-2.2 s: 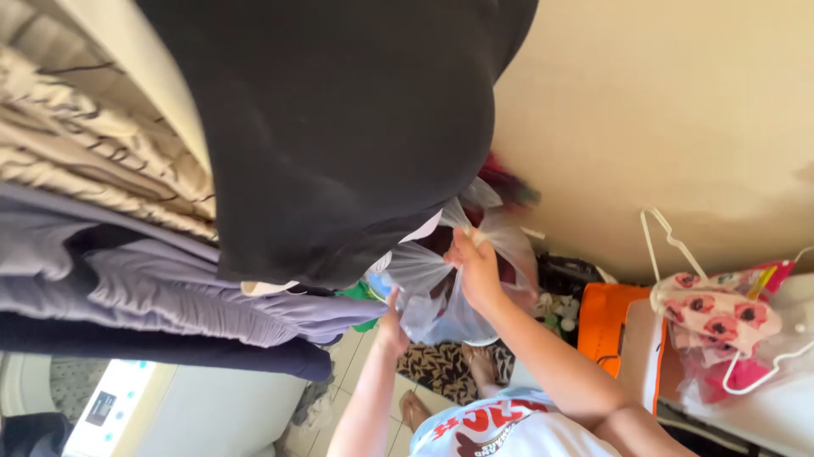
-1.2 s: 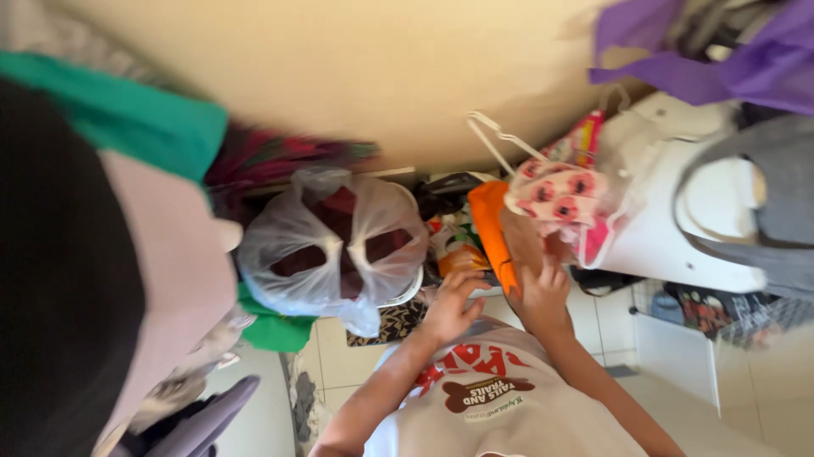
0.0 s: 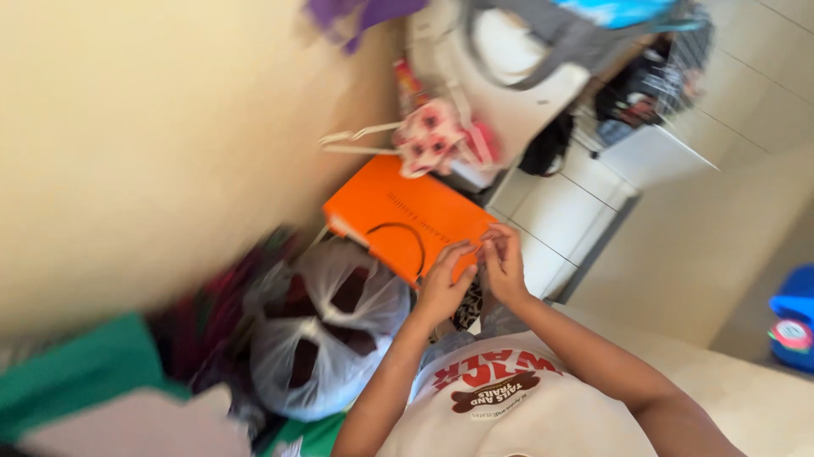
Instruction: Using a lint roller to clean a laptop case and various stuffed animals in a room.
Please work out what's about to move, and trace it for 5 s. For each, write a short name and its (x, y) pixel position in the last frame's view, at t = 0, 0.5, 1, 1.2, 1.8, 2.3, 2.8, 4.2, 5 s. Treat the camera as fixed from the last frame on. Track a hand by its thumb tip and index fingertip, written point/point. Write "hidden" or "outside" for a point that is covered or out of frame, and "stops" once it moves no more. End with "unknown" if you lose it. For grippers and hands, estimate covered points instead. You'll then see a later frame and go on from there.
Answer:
left hand: (474, 268)/(471, 247) (629, 137)/(640, 124) (803, 18)/outside (802, 14)/(813, 3) outside outside outside outside outside
right hand: (487, 244)/(490, 226) (626, 133)/(629, 124) (790, 37)/(802, 24) (808, 38)/outside outside outside outside outside outside

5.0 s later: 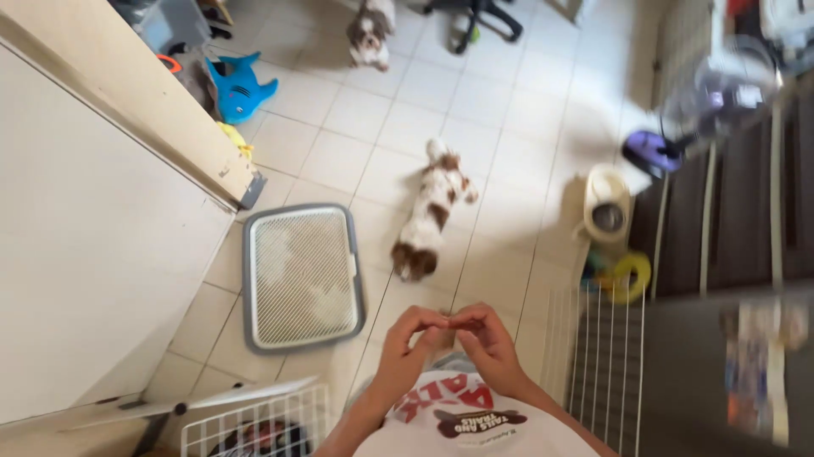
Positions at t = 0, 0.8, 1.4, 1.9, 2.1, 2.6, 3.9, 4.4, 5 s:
left hand: (435, 329)/(442, 325) (329, 36)/(334, 30) outside outside outside outside outside outside outside
right hand: (461, 335)/(458, 320) (355, 38)/(355, 28) outside outside outside outside outside outside outside

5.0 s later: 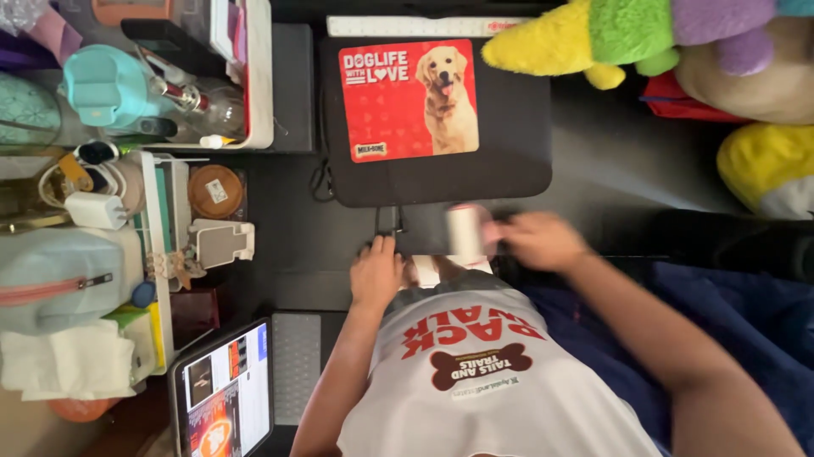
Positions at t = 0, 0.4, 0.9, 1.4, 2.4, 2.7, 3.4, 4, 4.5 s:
pink lint roller: (473, 232) (439, 231) (527, 293) hidden hidden hidden hidden hidden hidden
black water bottle: (719, 244) (719, 244) (719, 244) (762, 258) outside outside outside outside outside
left hand: (399, 257)/(391, 244) (467, 268)/(464, 253) (711, 352)/(731, 346) (750, 300)/outside outside outside outside outside outside
right hand: (515, 245)/(501, 234) (475, 226)/(468, 206) (776, 394)/outside (766, 393)/outside outside outside outside outside outside

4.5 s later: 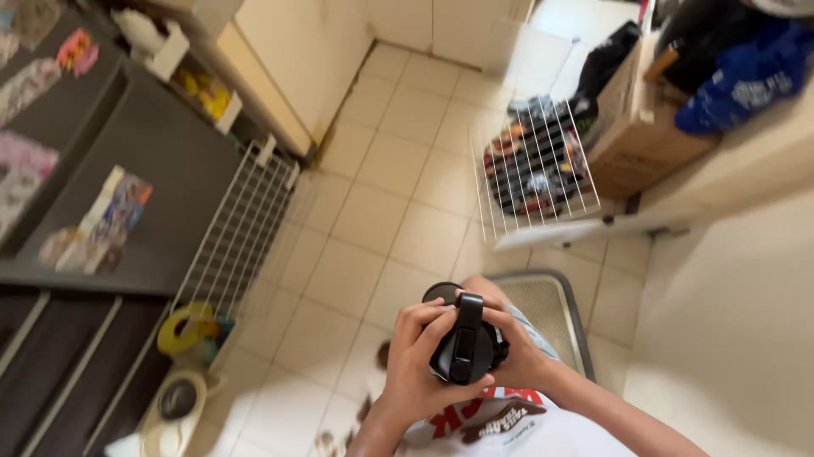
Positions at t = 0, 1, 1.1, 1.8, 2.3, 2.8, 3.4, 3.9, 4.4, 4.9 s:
black water bottle: (460, 339) outside outside outside outside outside hidden hidden hidden hidden
left hand: (487, 380)/(456, 312) outside outside outside outside outside outside outside (493, 144)/(494, 154) outside
right hand: (461, 373)/(474, 311) outside outside outside outside outside outside outside (465, 177)/(472, 194) outside

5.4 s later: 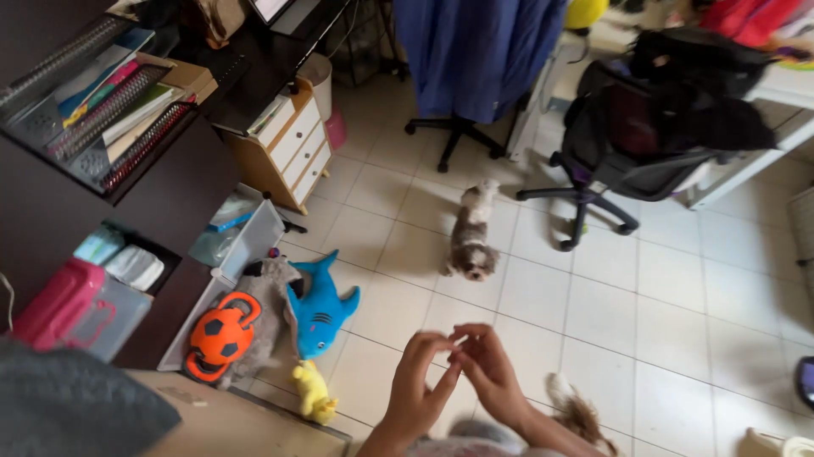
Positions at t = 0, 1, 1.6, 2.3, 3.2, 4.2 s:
office chair draped in blue cloth: (477, 63) (477, 63) (505, 58) (498, 78) (484, 69) (467, 97)
left hand: (458, 366)/(453, 348) (402, 26)/(403, 15) outside outside outside (391, 39)/(440, 43)
right hand: (460, 357)/(458, 333) (422, 55)/(426, 48) outside (417, 8)/(438, 23) (412, 31)/(425, 36) (402, 108)/(416, 124)

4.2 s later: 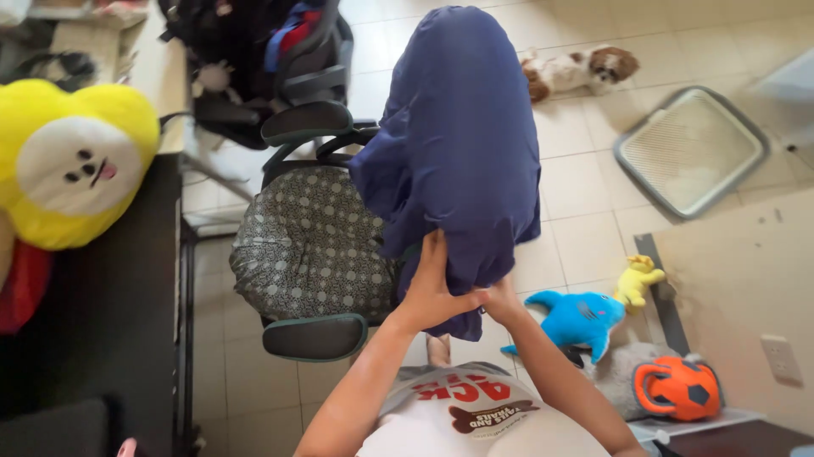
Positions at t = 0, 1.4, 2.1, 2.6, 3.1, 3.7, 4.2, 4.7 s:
pink lint roller: (127, 448) outside (9, 367) (22, 356) (73, 358) (97, 339) (56, 291) hidden
office chair draped in blue cloth: (432, 190) (283, 169) stops
yellow plush pillow with a face: (74, 163) (74, 163) (74, 163) (74, 163) (74, 163) (74, 163) (74, 163) (63, 146)
left hand: (486, 296)/(451, 217) outside (66, 375)/(69, 368) outside outside (101, 404)/(91, 403) (69, 335)/(55, 331) (37, 227)/outside
right hand: (465, 283)/(470, 257) outside (46, 361)/(10, 347) (58, 353)/(22, 347) (84, 362)/(72, 354) (124, 331)/(99, 335) (78, 289)/(58, 280) (114, 256)/(102, 251)

